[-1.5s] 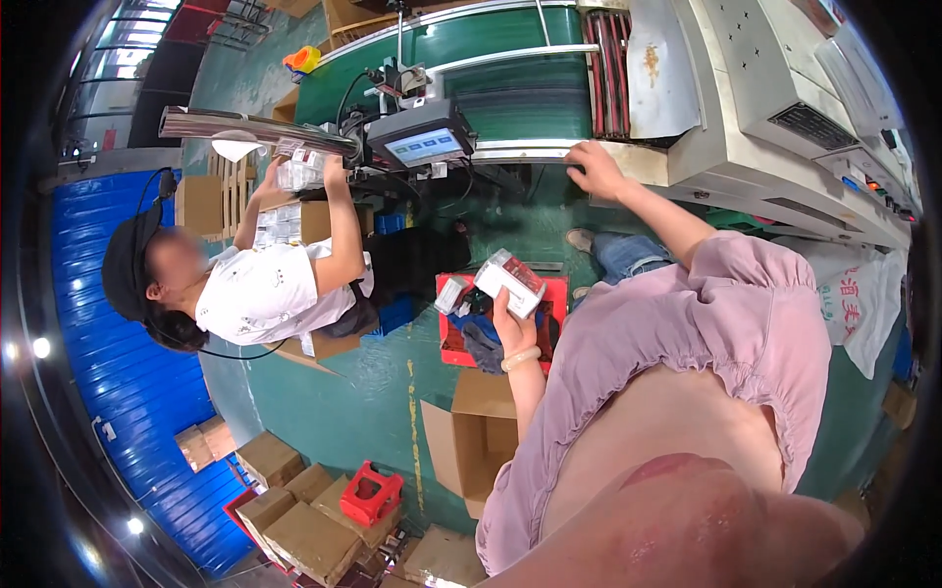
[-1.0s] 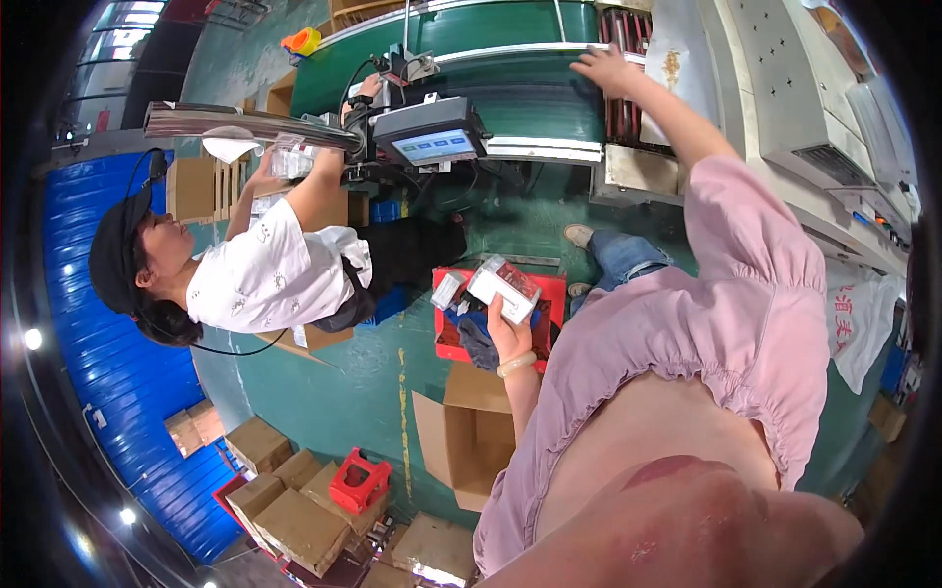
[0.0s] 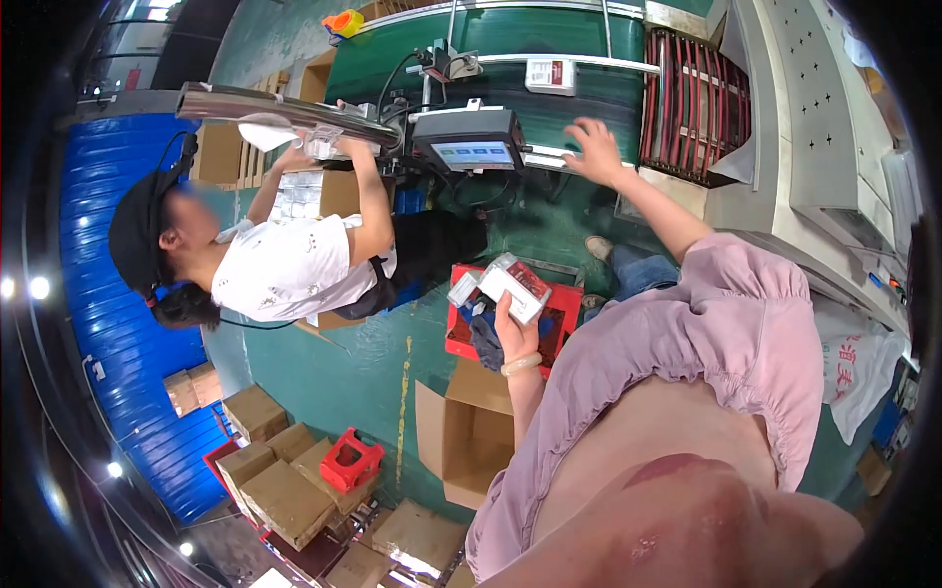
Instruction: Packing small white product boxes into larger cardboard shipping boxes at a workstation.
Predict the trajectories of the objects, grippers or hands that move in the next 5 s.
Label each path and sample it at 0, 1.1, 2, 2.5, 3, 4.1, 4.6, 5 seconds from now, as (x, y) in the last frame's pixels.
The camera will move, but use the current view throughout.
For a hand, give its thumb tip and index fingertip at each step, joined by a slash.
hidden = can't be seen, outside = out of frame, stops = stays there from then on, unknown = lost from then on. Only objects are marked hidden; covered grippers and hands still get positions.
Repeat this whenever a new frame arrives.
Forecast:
white product box with red label: (515, 287) (523, 304) (558, 343) (595, 365) (589, 350) (364, 403) (292, 375) (292, 272)
left hand: (503, 295)/(507, 277) (516, 312)/(519, 294) (571, 353)/(537, 324) (605, 383)/(566, 380) (576, 423)/(556, 419) (363, 435)/(359, 428) (298, 401)/(297, 397) (262, 349)/(262, 343)
right hand: (567, 159)/(567, 130) (595, 227)/(594, 215) (562, 356)/(529, 318) (611, 373)/(575, 342) (594, 356)/(578, 321) (371, 409)/(353, 385) (297, 383)/(289, 361) (285, 271)/(292, 256)

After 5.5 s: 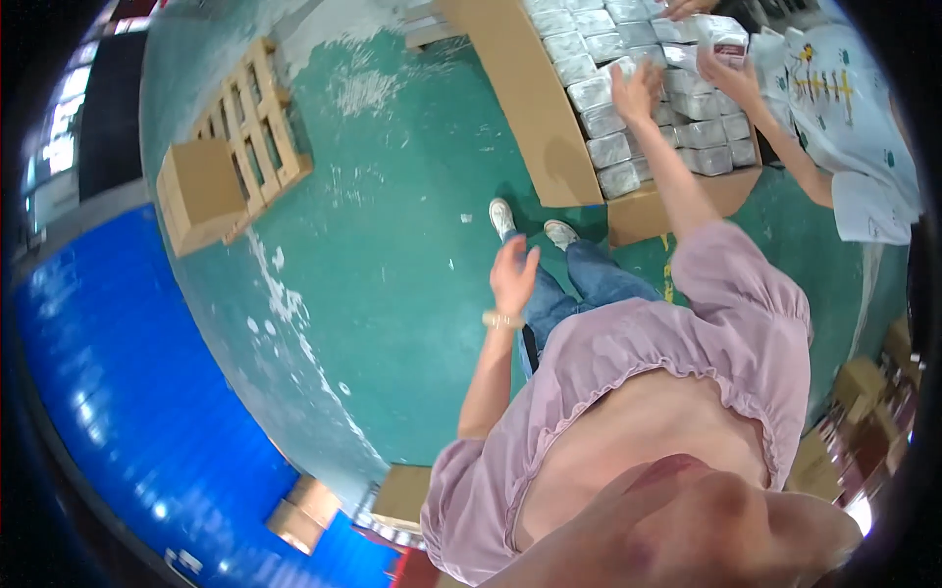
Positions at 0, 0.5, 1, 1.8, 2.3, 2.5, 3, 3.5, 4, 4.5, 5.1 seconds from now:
white product box with red label: hidden hidden hidden outside (697, 22) outside (656, 119) (645, 130) hidden hidden hidden
left hand: (536, 253)/(523, 241) (600, 132)/(612, 99) (610, 22)/outside outside (707, 50)/(687, 7) (694, 44)/outside (592, 103)/(619, 95) (591, 89)/(609, 79) (606, 132)/(638, 119) (612, 127)/(643, 112) (646, 49)/(675, 42)
right hand: (609, 68)/(652, 68) (614, 146)/(630, 135) (692, 174)/(703, 165) outside outside/(711, 6) outside (641, 124)/(683, 110) (621, 116)/(662, 124) (630, 128)/(637, 136) (636, 127)/(635, 140) (669, 145)/(672, 165)

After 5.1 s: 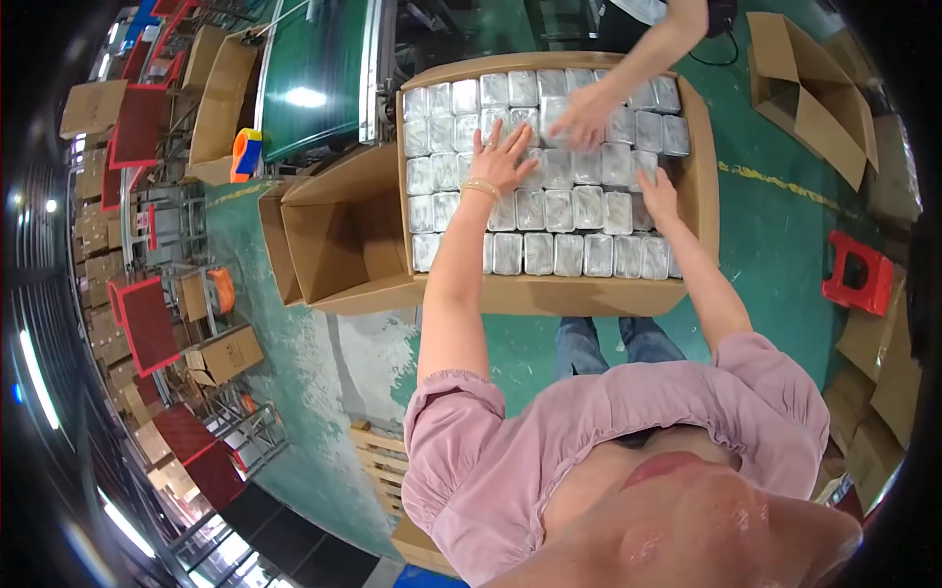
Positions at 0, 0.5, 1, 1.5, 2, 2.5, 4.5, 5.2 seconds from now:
left hand: (535, 163)/(527, 126) (561, 150)/(542, 111) (610, 197)/(585, 147) (619, 250)/(607, 211) (495, 326)/(474, 312) (447, 333)/(431, 318) unknown
right hand: (637, 174)/(651, 170) (647, 169)/(665, 164) (665, 193)/(673, 177) (654, 266)/(670, 232) (585, 287)/(591, 248) (550, 296)/(563, 256) (815, 48)/(816, 50) unknown

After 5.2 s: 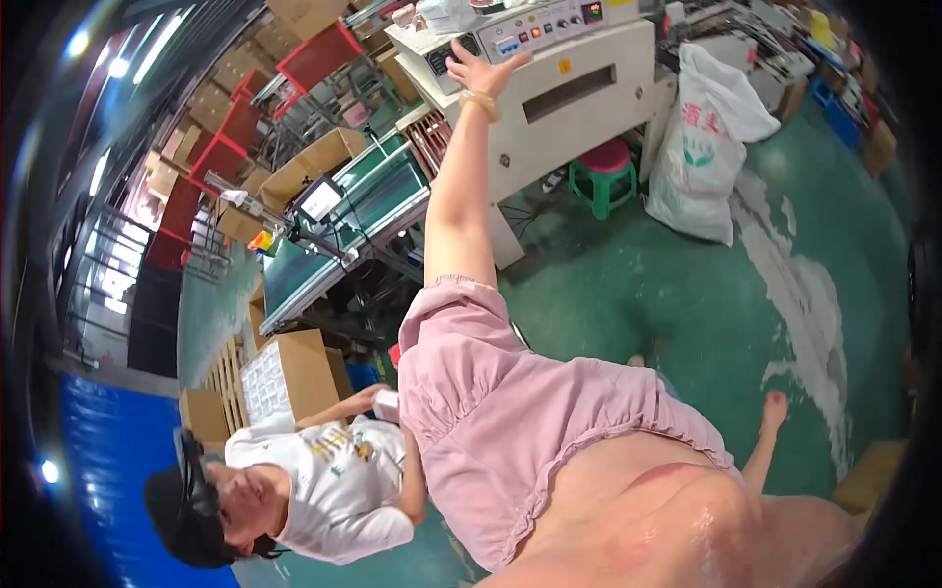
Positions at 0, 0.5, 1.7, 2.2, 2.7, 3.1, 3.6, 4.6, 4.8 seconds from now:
white product box with red label: (446, 16) (452, 12) (814, 79) (806, 53) (802, 51) (815, 60) (813, 58) (802, 37) (804, 41)
white product box with red label: hidden (459, 6) (834, 104) (819, 62) (813, 56) stops
small knife: hidden hidden hidden hidden hidden (782, 78) (801, 81) (806, 49) (802, 44)
left hand: (523, 65)/(447, 51) (462, 32)/(416, 11) (804, 83)/(807, 92) (796, 57)/(797, 59) (800, 57)/(796, 57) (815, 68)/(808, 67) (809, 67)/(805, 68) (795, 42)/(795, 44) (796, 44)/(797, 49)
right hand: (770, 392)/(774, 389) (721, 190)/(719, 183) (833, 107)/(838, 104) (817, 64)/(825, 63) (796, 74)/(792, 74) (789, 83)/(783, 80) (807, 87)/(805, 86) (807, 49)/(812, 53) (803, 44)/(807, 49)

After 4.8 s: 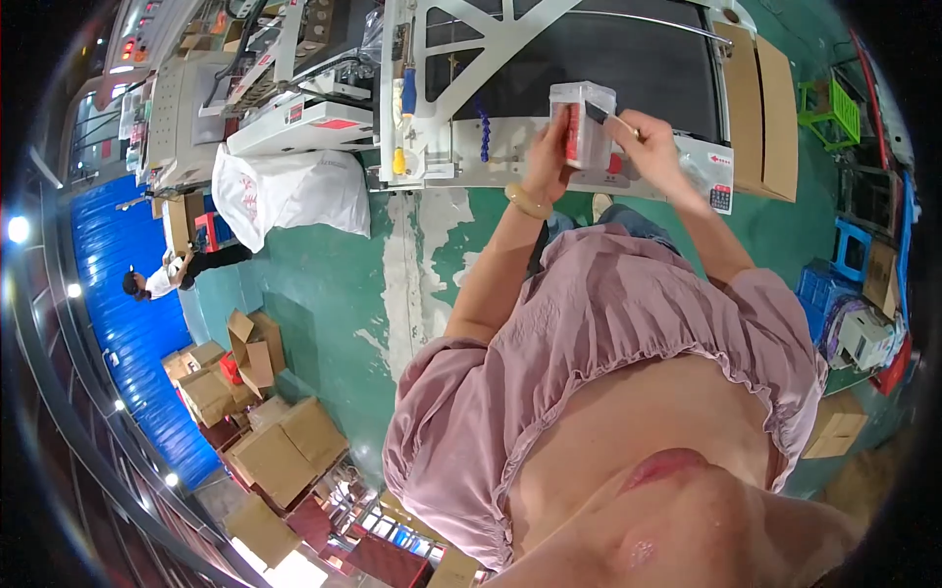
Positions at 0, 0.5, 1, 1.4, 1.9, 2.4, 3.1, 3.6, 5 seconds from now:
white product box with red label: (581, 125) (566, 148) (539, 121) (572, 106) (665, 6) hidden hidden hidden hidden
white product box with red label: (685, 176) (685, 176) (685, 176) (685, 176) (685, 176) (685, 176) (609, 94) (596, 106) (593, 93)
small knife: (609, 119) (560, 131) (606, 62) (604, 83) (666, 88) (713, 96) (666, 138) (641, 118) (651, 80)
clear plastic wrap: hidden hidden hidden (549, 61) (500, 122) (619, 165) (611, 161) (610, 169) (590, 151)
left hand: (555, 107)/(581, 114) (545, 127)/(557, 141) (523, 124)/(510, 103) (590, 136)/(572, 113) (491, 131)/(486, 121) (630, 168)/(622, 168) (585, 105)/(612, 104) (580, 115)/(595, 110) (595, 116)/(581, 92)
right hand: (606, 125)/(621, 146) (576, 131)/(584, 118) (578, 77)/(577, 59) (584, 100)/(585, 88) (680, 4)/(701, 7) (694, 112)/(697, 96) (665, 134)/(662, 143) (627, 125)/(642, 135) (635, 102)/(630, 92)

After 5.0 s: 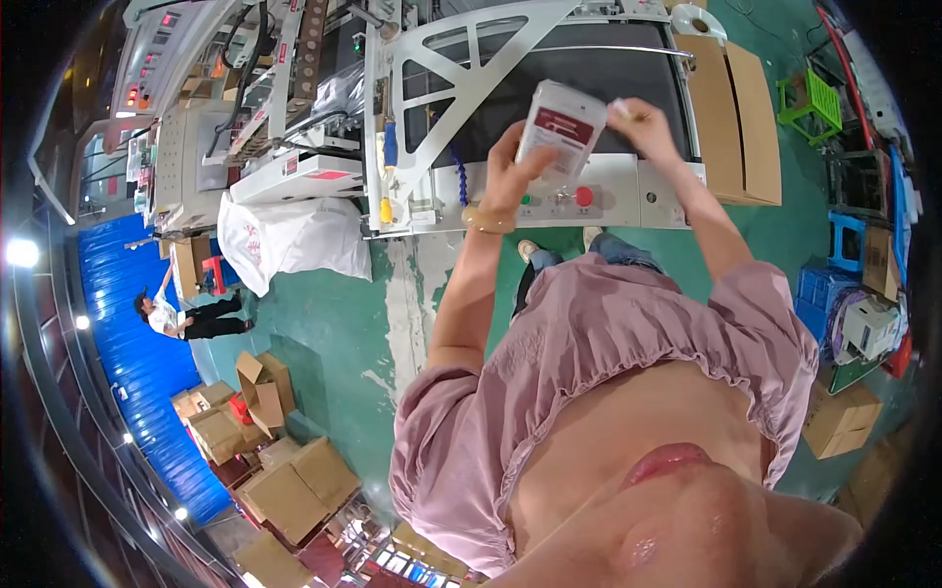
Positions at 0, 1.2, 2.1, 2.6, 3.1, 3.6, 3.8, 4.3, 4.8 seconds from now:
white product box with red label: (562, 129) (585, 29) hidden hidden hidden hidden hidden hidden hidden
clear plastic wrap: (556, 188) (412, 258) (288, 289) hidden hidden hidden hidden hidden hidden
large cardboard box with flaps: (734, 123) (734, 123) (734, 123) (734, 123) (734, 123) (734, 123) (734, 123) (769, 126) (796, 102)
left hand: (557, 154)/(546, 131) (388, 257)/(387, 251) (264, 324)/(270, 297) (299, 373)/(304, 363) (364, 305)/(377, 296) (634, 328)/(636, 323) (750, 299)/(748, 296) (775, 164)/(763, 165) (808, 184)/(801, 177)
right hand: (605, 133)/(600, 124) (539, 175)/(537, 158) (285, 283)/(277, 286) (276, 282)/(264, 279) (497, 294)/(501, 288) (624, 408)/(625, 406) (702, 392)/(700, 390) (839, 290)/(838, 289) (809, 73)/(805, 65)

